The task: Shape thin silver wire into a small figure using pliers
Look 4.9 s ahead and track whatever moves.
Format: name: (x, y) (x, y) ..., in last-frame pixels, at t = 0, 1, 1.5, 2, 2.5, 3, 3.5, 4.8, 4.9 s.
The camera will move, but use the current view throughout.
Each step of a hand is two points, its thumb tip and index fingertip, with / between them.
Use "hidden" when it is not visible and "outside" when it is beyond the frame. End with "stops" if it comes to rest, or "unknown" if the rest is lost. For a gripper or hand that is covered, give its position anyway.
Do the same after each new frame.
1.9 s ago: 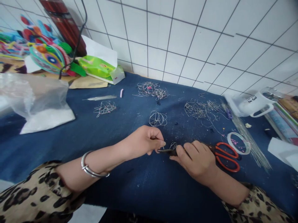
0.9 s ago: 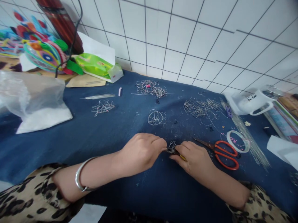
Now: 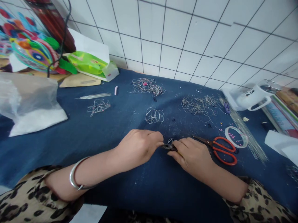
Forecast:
needle-nose pliers with yellow and black handles: (173, 148) (185, 135) (187, 136) (188, 136) (181, 137) (176, 144) (178, 142) stops
short bent silver wire piece: hidden hidden hidden (174, 143) (160, 137) (159, 140) (161, 141) (161, 139) (161, 139)
left hand: (161, 141)/(160, 143) (163, 139)/(165, 140) (172, 142)/(173, 141) (171, 142)/(174, 145) (162, 135)/(162, 139) (160, 136)/(160, 140) (163, 140)/(164, 141) (163, 133)/(159, 137) (163, 133)/(159, 137)
right hand: (171, 153)/(174, 145) (181, 138)/(180, 134) (184, 139)/(182, 134) (184, 139)/(183, 133) (179, 141)/(179, 133) (177, 148)/(178, 137) stops

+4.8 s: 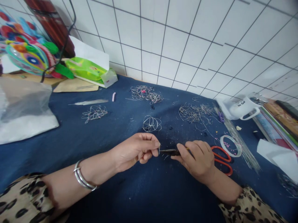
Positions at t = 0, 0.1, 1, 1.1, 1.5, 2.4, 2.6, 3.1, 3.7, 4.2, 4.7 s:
left hand: (161, 144)/(157, 148) (161, 144)/(157, 148) (161, 145)/(159, 150) (161, 144)/(159, 150) (161, 143)/(159, 149) (158, 148)/(161, 151) (159, 149)/(161, 153) (159, 146)/(159, 151) (160, 142)/(157, 148) stops
right hand: (176, 158)/(178, 147) (176, 158)/(177, 147) (175, 158)/(178, 148) (176, 157)/(179, 148) (177, 155)/(180, 148) (174, 156)/(178, 156) (174, 156)/(178, 157) (172, 156)/(177, 155) (174, 158)/(177, 151) (173, 159)/(176, 150) (173, 160)/(175, 150)

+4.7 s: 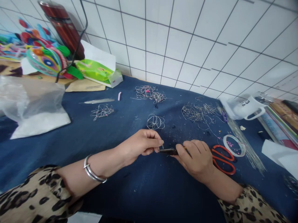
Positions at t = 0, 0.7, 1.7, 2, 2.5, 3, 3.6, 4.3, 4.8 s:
needle-nose pliers with yellow and black handles: (176, 151) (175, 153) (173, 152) (173, 153) (174, 156) (175, 156) (179, 151) (185, 144) (185, 144)
left hand: (165, 141)/(161, 145) (164, 143)/(160, 146) (162, 140)/(159, 145) (161, 142)/(160, 148) (161, 145)/(162, 151) (162, 148)/(163, 152) (161, 141)/(158, 145) (170, 149)/(170, 150) (171, 149)/(172, 152)
right hand: (175, 156)/(178, 147) (175, 155)/(177, 148) (173, 156)/(177, 149) (172, 156)/(176, 156) (171, 159)/(176, 159) (172, 161)/(175, 159) (178, 154)/(179, 151) (182, 147)/(182, 143) (182, 147)/(182, 144)

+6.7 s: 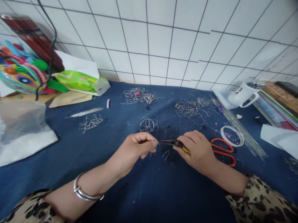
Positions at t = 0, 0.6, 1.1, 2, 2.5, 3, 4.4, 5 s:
needle-nose pliers with yellow and black handles: (178, 144) (174, 150) (176, 149) (176, 148) (176, 149) (176, 150) (176, 156) (175, 149)
short bent silver wire piece: (155, 147) (156, 152) (158, 153) (157, 151) (156, 152) (157, 152) (160, 154) (153, 152)
left hand: (157, 142)/(157, 145) (157, 147)/(157, 150) (162, 145)/(158, 151) (159, 144)/(156, 146) (159, 145)/(155, 147) (160, 145)/(156, 147) (157, 152)/(160, 156) (156, 142)/(155, 145)
right hand: (177, 147)/(179, 141) (180, 151)/(173, 147) (182, 148)/(176, 146) (181, 146)/(177, 143) (181, 147)/(177, 144) (180, 149)/(178, 146) (173, 161)/(174, 158) (176, 150)/(176, 145)

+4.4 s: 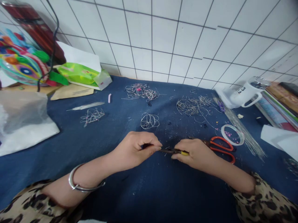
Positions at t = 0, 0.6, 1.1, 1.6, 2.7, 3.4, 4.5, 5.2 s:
needle-nose pliers with yellow and black handles: (177, 152) (175, 145) (173, 146) (172, 147) (172, 148) (172, 148) (170, 149) (171, 151)
short bent silver wire piece: (161, 149) (154, 146) (155, 147) (156, 148) (156, 151) (156, 151) (155, 149) (162, 150)
left hand: (158, 147)/(161, 150) (158, 137)/(156, 140) (159, 140)/(157, 143) (159, 143)/(157, 144) (158, 146)/(157, 147) (158, 146)/(157, 147) (157, 143)/(156, 147) (153, 149)/(158, 153)
right hand: (173, 157)/(174, 154) (177, 146)/(177, 141) (178, 145)/(174, 141) (177, 146)/(173, 142) (176, 148)/(172, 145) (176, 147)/(172, 144) (176, 148)/(173, 145) (170, 154)/(173, 151)

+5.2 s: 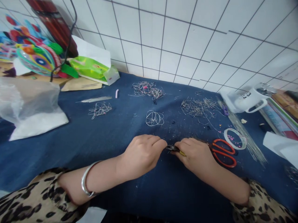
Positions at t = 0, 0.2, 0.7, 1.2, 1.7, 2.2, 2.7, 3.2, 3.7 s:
needle-nose pliers with yellow and black handles: (175, 149) (175, 149) (178, 144) (183, 134) (184, 135) (184, 135) (185, 138) (184, 140) (183, 141)
short bent silver wire piece: (167, 147) (167, 147) (158, 144) hidden hidden hidden hidden hidden hidden
short bent silver wire piece: hidden hidden (170, 149) (170, 149) (170, 149) (171, 149) (170, 136) (166, 136) (167, 137)
left hand: (160, 145)/(163, 150) (160, 147)/(164, 151) (159, 134)/(160, 136) (167, 143)/(170, 141) (171, 150)/(171, 150) (171, 150)/(170, 151) (171, 136)/(167, 140) (169, 133)/(166, 137) (170, 135)/(171, 135)
right hand: (174, 152)/(177, 149) (174, 153)/(176, 149) (179, 145)/(179, 140) (182, 137)/(183, 132) (183, 138)/(183, 134) (182, 138)/(182, 133) (183, 141)/(182, 136) (181, 143)/(181, 138) (180, 145)/(180, 143)

